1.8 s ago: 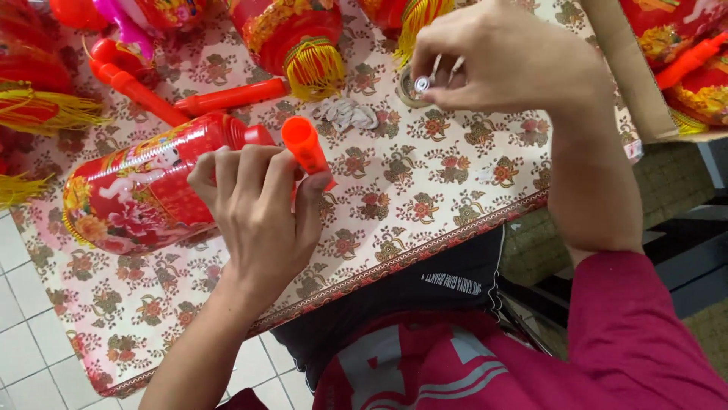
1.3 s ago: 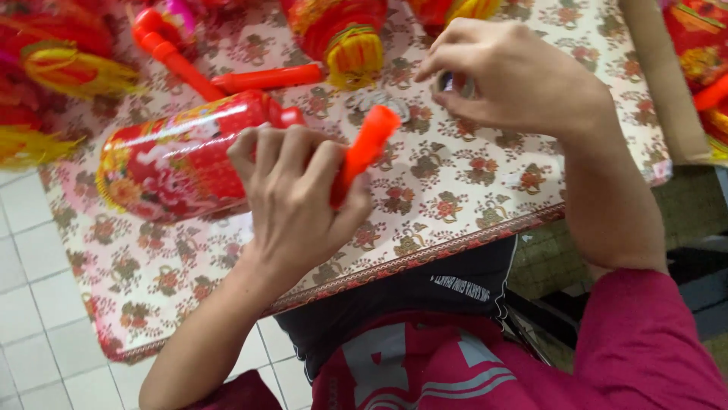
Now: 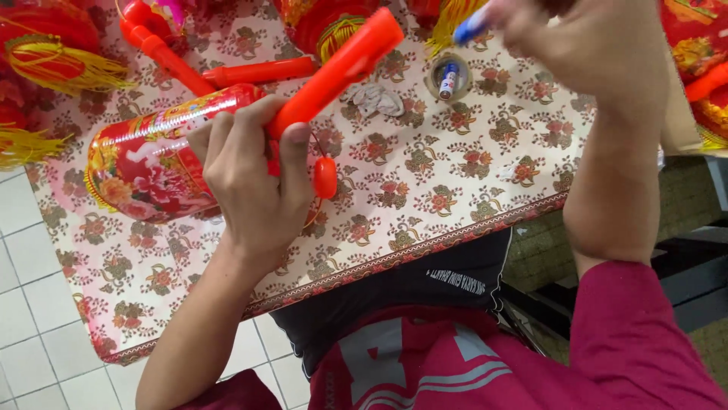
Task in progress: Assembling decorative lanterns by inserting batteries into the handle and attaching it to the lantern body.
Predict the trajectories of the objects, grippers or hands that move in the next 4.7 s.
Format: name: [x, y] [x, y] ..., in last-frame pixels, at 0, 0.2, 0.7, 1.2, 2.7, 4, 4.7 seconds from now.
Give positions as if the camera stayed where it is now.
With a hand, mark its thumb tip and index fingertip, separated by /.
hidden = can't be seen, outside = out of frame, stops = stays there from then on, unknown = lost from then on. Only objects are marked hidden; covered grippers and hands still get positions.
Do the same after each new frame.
orange-red lantern handle tube: [330, 80] [324, 77] [301, 90] [294, 110] [293, 120] [298, 113] [301, 110]
blue and white AA battery: [474, 24] [463, 54] [433, 84] stops
left hand: [300, 127]/[289, 110] [286, 135]/[280, 114] [260, 153]/[266, 120] [273, 165]/[282, 133] [235, 127]/[255, 108] [222, 117]/[240, 91] [238, 117]/[254, 94]
right hand: [473, 23]/[492, 15] [447, 69]/[456, 53] [398, 103]/[404, 80] [318, 209]/[319, 185] [391, 121]/[381, 84] [401, 121]/[384, 76] [397, 106]/[385, 71]

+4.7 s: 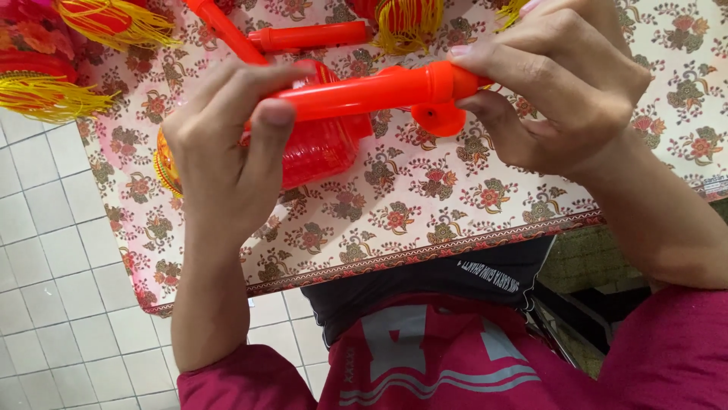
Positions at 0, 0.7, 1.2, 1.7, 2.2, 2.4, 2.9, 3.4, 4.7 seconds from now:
large red printed lantern with yellow tassel: [273, 131] [273, 131] [273, 131] [303, 111] [299, 122] [327, 129] [272, 109] [353, 109] [369, 95]
orange-red lantern handle tube: [353, 95] [364, 92] [402, 101] [459, 106] [393, 139] hidden hidden hidden hidden
crumpled white wiping cloth: [421, 74] [421, 74] [421, 74] [421, 74] hidden hidden hidden [512, 72] [405, 172]
left hand: [284, 101]/[302, 70] [317, 113]/[308, 67] [357, 155]/[318, 112] [310, 154]/[255, 23] [226, 128]/[310, 77] [259, 114]/[343, 70] [289, 125]/[363, 60] [316, 151]/[369, 63] [340, 150]/[378, 60]
right hand: [466, 97]/[455, 52] [467, 90]/[461, 43] [514, 57]/[483, 63] [494, 37]/[502, 25] [399, 104]/[399, 101] [409, 78]/[408, 76] [421, 70]/[414, 41] [486, 97]/[516, 75] [404, 264]/[351, 202]

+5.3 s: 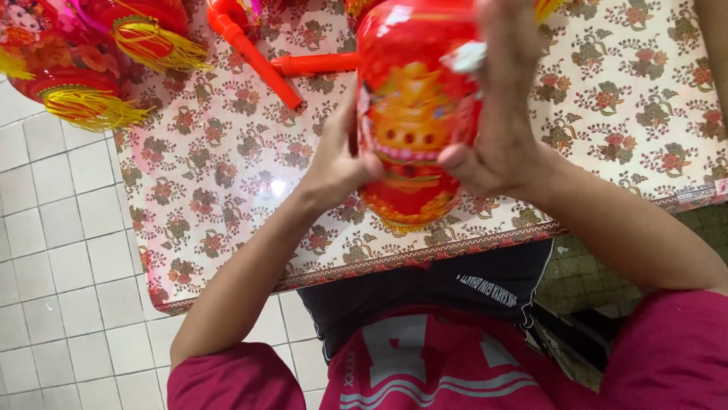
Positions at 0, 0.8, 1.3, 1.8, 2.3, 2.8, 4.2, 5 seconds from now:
large red printed lantern with yellow tassel: [415, 114] [406, 121] [399, 131] [395, 92] [348, 110] [411, 109] [413, 119] [409, 136]
crumpled white wiping cloth: [466, 57] [462, 83] [480, 77] [435, 161] [388, 231] [399, 136] [469, 62] [437, 65]
left hand: [382, 155]/[389, 69] [343, 148]/[404, 111] [329, 141]/[387, 115] [367, 140]/[389, 100] [342, 135]/[402, 96] [395, 144]/[394, 67] [346, 91]/[395, 71] [391, 122]/[378, 54]
right hand: [441, 162]/[478, 21] [443, 206]/[472, 39] [475, 187]/[492, 36] [409, 275]/[348, 202] [411, 276]/[382, 181] [429, 245]/[402, 102] [459, 139]/[463, 26] [433, 103]/[440, 21]

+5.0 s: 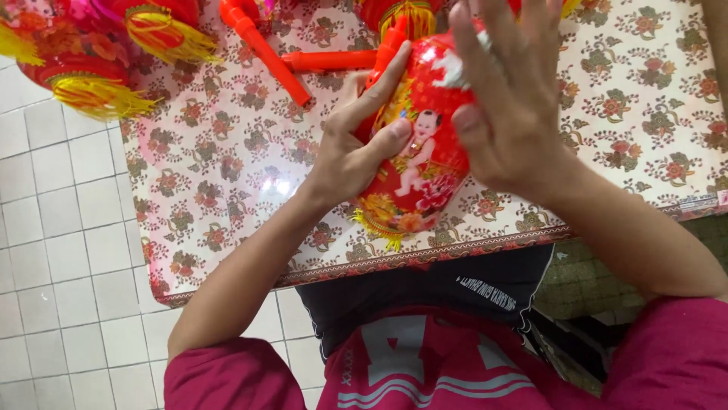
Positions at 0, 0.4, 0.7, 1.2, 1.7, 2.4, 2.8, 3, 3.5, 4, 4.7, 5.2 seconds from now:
large red printed lantern with yellow tassel: [423, 137] [370, 89] [296, 79] [369, 87] outside outside outside outside outside hidden hidden hidden
orange-red lantern handle tube: [387, 55] hidden hidden hidden outside outside outside outside outside hidden hidden hidden
left hand: [405, 121]/[394, 53] [326, 69]/[298, 11] [207, 69]/outside [284, 77]/[262, 8] outside outside outside outside outside outside outside outside
right hand: [449, 105]/[460, 22] [380, 235]/[366, 236] [398, 137]/[392, 129] [410, 168]/[454, 38] outside outside outside outside outside outside [448, 25]/[452, 14] [316, 39]/[313, 34]

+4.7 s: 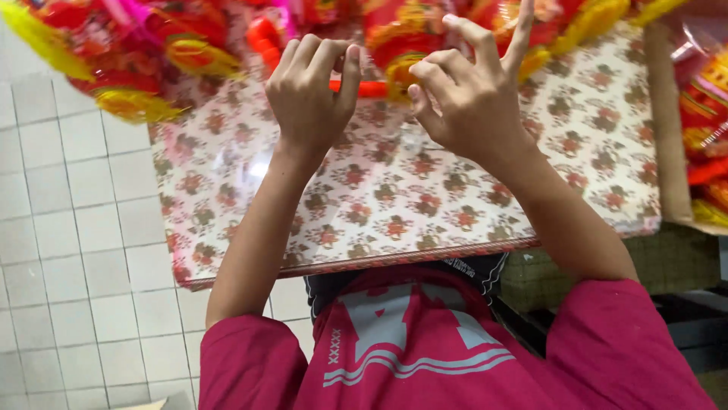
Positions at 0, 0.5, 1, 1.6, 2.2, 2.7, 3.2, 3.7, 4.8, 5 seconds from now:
small red lantern with pink roof: hidden hidden hidden [201, 43] [218, 90] [260, 140] stops
orange-red lantern handle tube: hidden hidden hidden hidden [396, 115] [397, 125] [408, 117] [408, 139] [388, 127] [389, 125]
left hand: [351, 45]/[348, 58] [138, 40]/[25, 32] unknown
right hand: [414, 79]/[417, 69] [316, 84]/[314, 80] [297, 84]/[303, 79] [281, 78]/outside [390, 125]/[419, 107] [405, 99]/[425, 110] [433, 92]/[449, 115] [433, 133]/[446, 135] [407, 133]/[398, 109] [401, 131]/[401, 110]

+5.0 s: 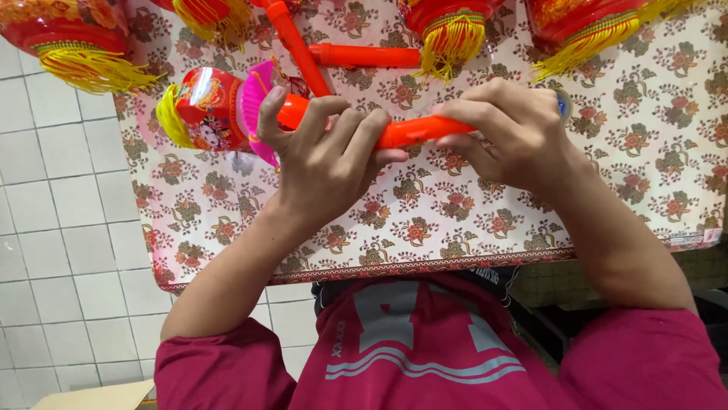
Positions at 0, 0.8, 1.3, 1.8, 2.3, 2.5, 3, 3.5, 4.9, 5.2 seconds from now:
orange-red lantern handle tube: [421, 130] [420, 138] [421, 137] [433, 139] [461, 104] [438, 131] [395, 190] [408, 206] [410, 189] [403, 189]
left hand: [410, 155]/[379, 124] [404, 147]/[377, 139] [406, 145]/[381, 132] [405, 149]/[372, 156] [407, 155]/[383, 147] [425, 165]/[394, 127] [401, 196]/[410, 176] [432, 224]/[402, 202] [421, 196]/[398, 189] [409, 191]/[393, 193]
right hand: [435, 138]/[439, 108] [418, 141]/[431, 124] [424, 146]/[431, 120] [424, 146]/[430, 131] [452, 114]/[462, 76] [436, 135]/[446, 123] [440, 174]/[445, 162] [508, 139]/[544, 106] [432, 220]/[430, 200] [502, 139]/[500, 144]

